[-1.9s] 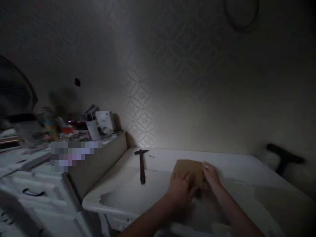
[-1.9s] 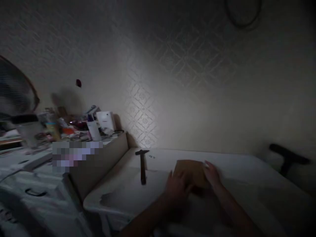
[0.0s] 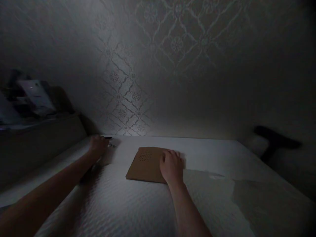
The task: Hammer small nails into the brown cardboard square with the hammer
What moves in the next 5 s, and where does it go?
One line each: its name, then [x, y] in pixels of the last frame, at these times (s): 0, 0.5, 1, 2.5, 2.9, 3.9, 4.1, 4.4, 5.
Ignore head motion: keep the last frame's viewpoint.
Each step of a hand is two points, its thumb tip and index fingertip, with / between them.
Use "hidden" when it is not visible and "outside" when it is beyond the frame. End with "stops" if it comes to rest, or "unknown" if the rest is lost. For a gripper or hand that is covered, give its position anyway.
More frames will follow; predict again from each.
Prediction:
left hand: [105, 144]/[104, 145] [106, 144]/[105, 145] [106, 141]/[106, 143] [108, 144]/[108, 145] [104, 143]/[105, 143] [109, 142]/[109, 143] [121, 144]/[120, 146] [139, 149]/[139, 152] [138, 156]/[139, 158]

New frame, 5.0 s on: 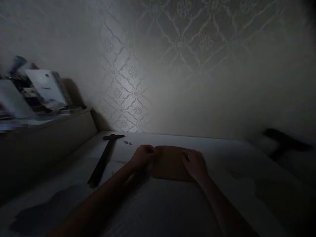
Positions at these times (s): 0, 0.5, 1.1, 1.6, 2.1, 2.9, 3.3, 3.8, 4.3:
small metal nail: [156, 151] [160, 154] [161, 156] [156, 149] [161, 154] stops
left hand: [156, 154]/[156, 155] [157, 156]/[159, 158] [160, 158]/[161, 160] [156, 151]/[158, 152] [160, 155]/[161, 156] stops

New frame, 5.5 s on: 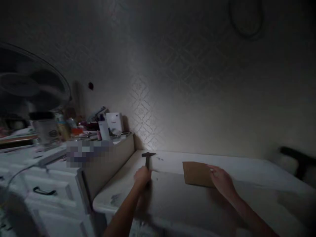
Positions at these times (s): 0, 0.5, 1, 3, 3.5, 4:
hammer with dark handle: [147, 167] [174, 176] [222, 191] [205, 183] stops
left hand: [150, 171]/[147, 172] [174, 189]/[176, 188] [121, 154]/[112, 141] [189, 185]/[186, 176] stops
right hand: [210, 171]/[206, 168] [166, 176]/[165, 180] [212, 184]/[213, 189] [201, 187]/[196, 184] unknown

